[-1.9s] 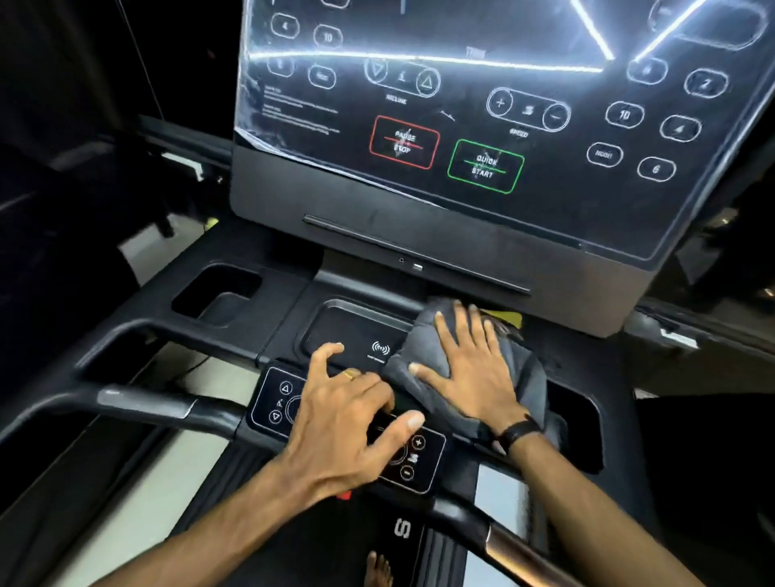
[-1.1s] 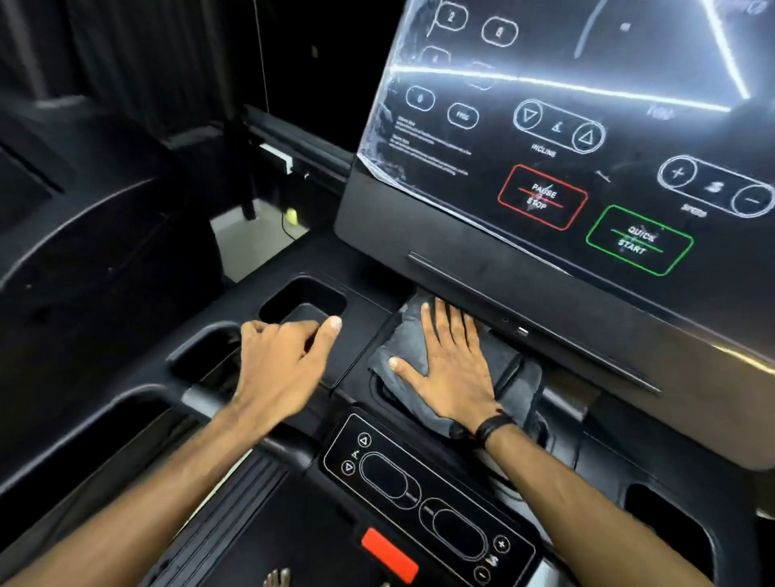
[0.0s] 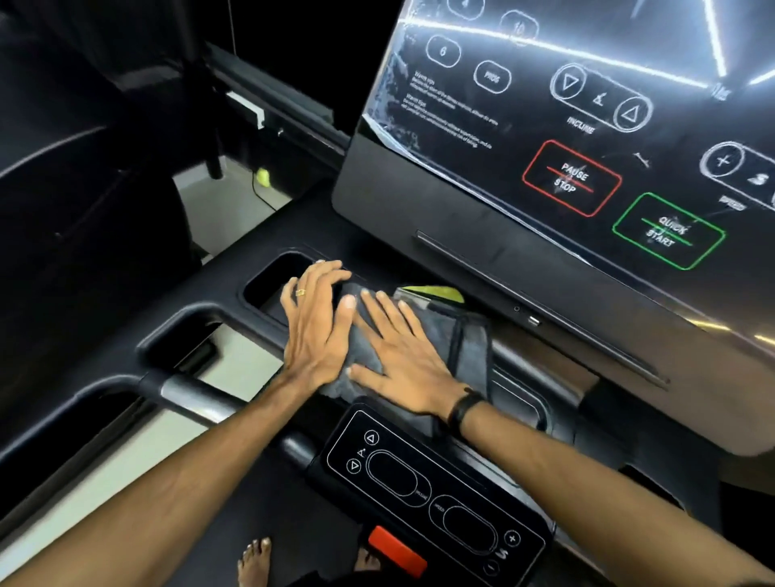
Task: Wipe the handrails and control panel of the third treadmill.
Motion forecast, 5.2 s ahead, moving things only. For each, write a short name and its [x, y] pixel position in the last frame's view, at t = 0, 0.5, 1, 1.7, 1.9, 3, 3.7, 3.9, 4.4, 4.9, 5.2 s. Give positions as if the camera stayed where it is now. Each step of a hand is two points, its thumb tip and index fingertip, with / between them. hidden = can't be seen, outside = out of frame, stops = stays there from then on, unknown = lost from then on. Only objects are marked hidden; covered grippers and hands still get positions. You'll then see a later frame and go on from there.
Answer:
grey cleaning cloth: [409, 355] [531, 430] [490, 400] [470, 395] [511, 413] [413, 344] [562, 454] [510, 419] [419, 367] [562, 454] [456, 380]
left hand: [346, 293]/[348, 278] [359, 303]/[358, 285] [360, 307]/[358, 284] [359, 303]/[351, 271] [359, 300]/[348, 270] [347, 289]/[343, 263] [371, 314]/[373, 295] [372, 313]/[373, 296] [359, 306]/[363, 295] [368, 317]/[369, 308] [364, 310]/[363, 301]
right hand: [348, 365]/[356, 301] [461, 446]/[454, 382] [451, 442]/[436, 383] [440, 439]/[421, 380] [464, 459]/[441, 398] [362, 360]/[366, 300] [501, 464]/[509, 396] [456, 445]/[447, 384] [383, 397]/[366, 346] [497, 460]/[511, 393] [400, 416]/[397, 349]

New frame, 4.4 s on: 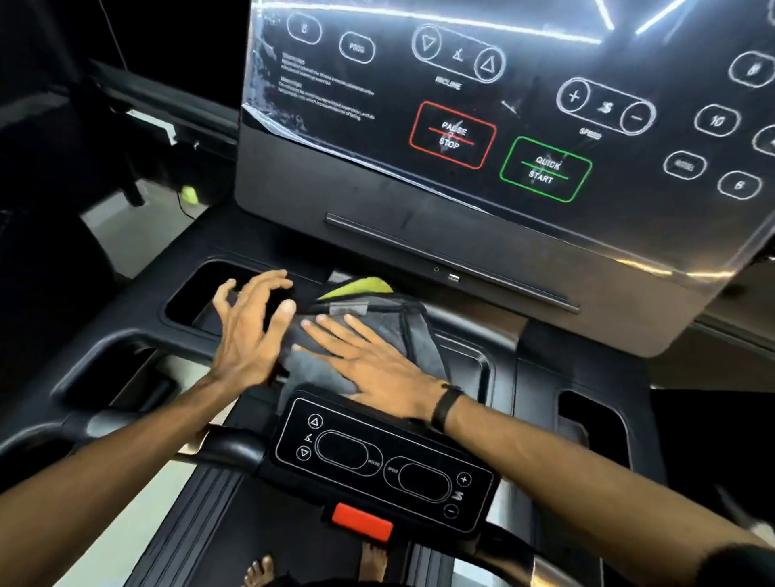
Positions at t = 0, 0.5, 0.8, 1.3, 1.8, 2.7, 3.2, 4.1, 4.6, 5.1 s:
grey cleaning cloth: [361, 346] [501, 393] [396, 349] [327, 319] [287, 269] [249, 244] [207, 248] [196, 260] [134, 319] [157, 291]
left hand: [284, 299]/[290, 287] [295, 308]/[299, 299] [290, 302]/[291, 294] [181, 289]/[179, 279] [132, 257]/[139, 242] [90, 249]/[116, 240] [80, 248]/[92, 235] [4, 247]/[2, 236] outside outside/[0, 252]
right hand: [331, 382]/[304, 337] [447, 414]/[448, 349] [348, 396]/[334, 333] [264, 351]/[274, 286] [234, 268]/[268, 224] [212, 223]/[262, 200] [165, 248]/[194, 219] [146, 254]/[167, 238] [59, 347]/[85, 327] [73, 313]/[96, 292]

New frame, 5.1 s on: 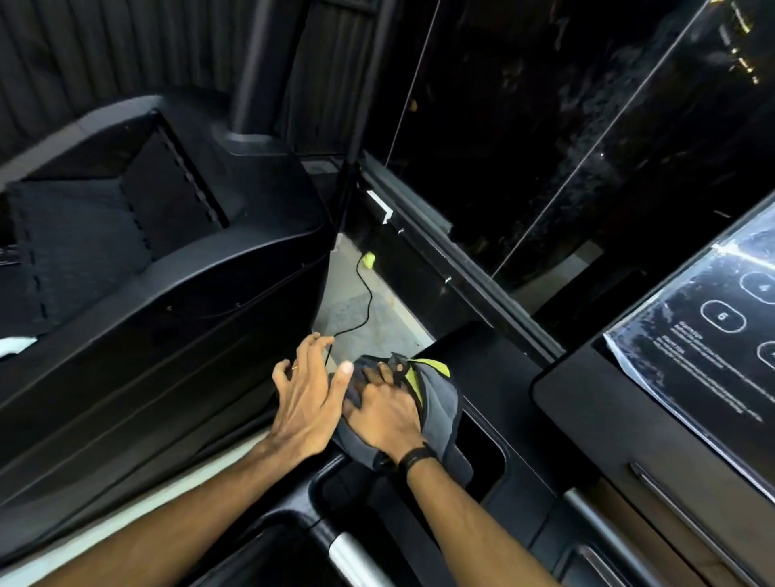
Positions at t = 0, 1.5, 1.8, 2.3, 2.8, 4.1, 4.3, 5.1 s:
grey cleaning cloth: [402, 411] [498, 545] [522, 478] [498, 442] [499, 428] [391, 377] [323, 413] [288, 439]
left hand: [343, 363]/[333, 337] [385, 406]/[376, 379] [389, 407]/[383, 380] [381, 404]/[377, 377] [381, 402]/[376, 375] [230, 395]/[224, 365] [209, 414]/[198, 384] [171, 428]/[168, 395]
right hand: [341, 402]/[353, 382] [421, 514]/[505, 473] [452, 432]/[510, 413] [437, 459]/[483, 380] [444, 448]/[478, 378] [325, 391]/[339, 389] [253, 433]/[273, 424] [200, 474]/[236, 458]

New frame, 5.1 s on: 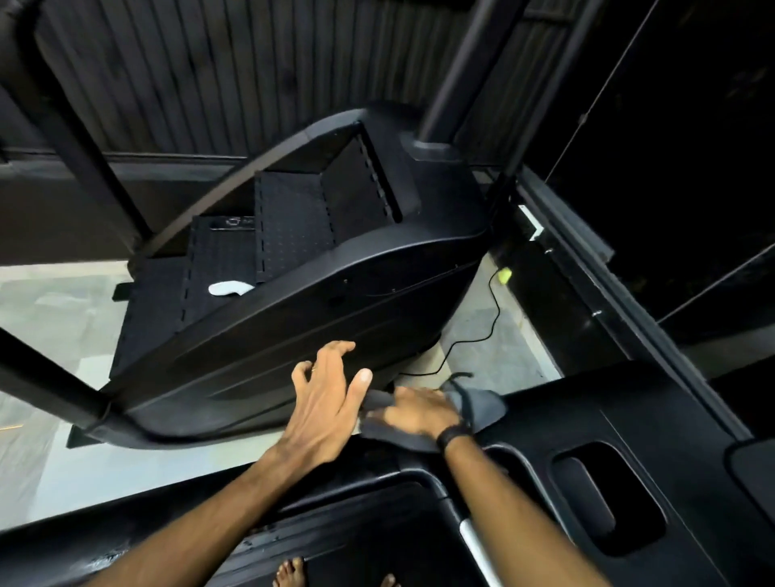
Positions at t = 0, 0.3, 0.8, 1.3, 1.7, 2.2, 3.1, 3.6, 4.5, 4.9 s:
grey cleaning cloth: [434, 414] [484, 441] [419, 451] [430, 425] [453, 405] [518, 400] [430, 439] [429, 456] [466, 498] [464, 520]
left hand: [362, 370]/[357, 345] [366, 365]/[363, 344] [383, 343]/[378, 325] [376, 349]/[371, 333] [368, 354]/[364, 338] [353, 357]/[353, 351] [369, 361]/[368, 352] [365, 379]/[370, 370] [397, 438]/[396, 409] [417, 456]/[415, 420]
right hand: [364, 416]/[386, 416] [437, 420]/[462, 405] [347, 450]/[370, 436] [374, 417]/[397, 420] [389, 398]/[412, 407] [460, 383]/[486, 400] [391, 433]/[401, 430] [373, 438]/[392, 419] [421, 490]/[466, 471] [410, 498]/[456, 483]

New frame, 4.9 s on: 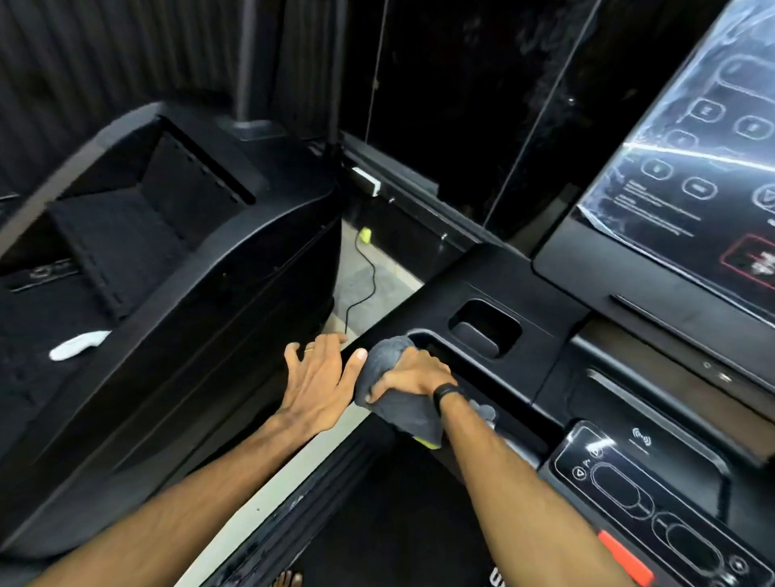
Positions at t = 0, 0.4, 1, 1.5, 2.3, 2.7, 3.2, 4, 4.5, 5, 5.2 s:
grey cleaning cloth: [409, 390] [412, 394] [424, 394] [433, 394] [444, 403] [455, 409] [472, 420] [479, 430] [467, 415] [427, 392] [421, 392]
left hand: [358, 350]/[345, 339] [355, 363]/[342, 343] [342, 370]/[329, 358] [349, 370]/[338, 356] [355, 378]/[334, 357] [355, 380]/[335, 361] [356, 379]/[335, 364] [355, 379]/[334, 364] [356, 378]/[334, 363] stops
right hand: [366, 396]/[394, 373] [375, 397]/[398, 377] [388, 403]/[409, 388] [395, 406]/[414, 383] [402, 416]/[427, 395] [418, 423]/[439, 393] [444, 442]/[465, 406] [443, 441]/[469, 418] [426, 427]/[447, 398] [389, 404]/[410, 375] [380, 398]/[399, 379]

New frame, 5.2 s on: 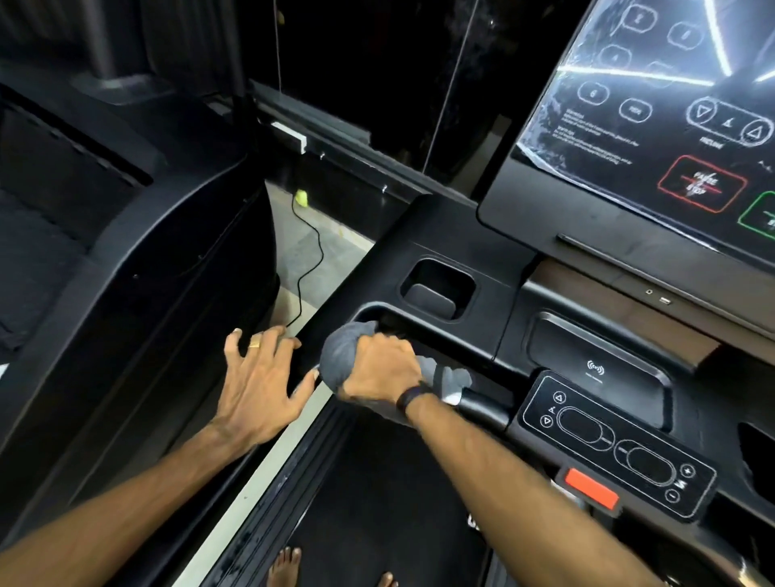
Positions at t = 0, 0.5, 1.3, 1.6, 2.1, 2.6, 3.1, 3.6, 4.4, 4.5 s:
grey cleaning cloth: [383, 370] [393, 367] [477, 414] [462, 401] [407, 378] [293, 414] [221, 410] [251, 368] [263, 410] [264, 368]
left hand: [311, 372]/[287, 354] [312, 373]/[303, 345] [408, 396]/[421, 361] [379, 386]/[384, 354] [248, 370]/[234, 357] [133, 485]/[114, 479] [113, 497]/[94, 492] [103, 495]/[80, 496] [95, 500]/[80, 494] [95, 499]/[78, 496]
right hand: [340, 387]/[358, 361] [365, 397]/[374, 356] [439, 452]/[451, 377] [429, 435]/[444, 372] [336, 389]/[362, 349] [217, 460]/[234, 402] [131, 488]/[165, 459] [179, 438]/[199, 429] [198, 448]/[206, 428] [216, 414]/[235, 399]

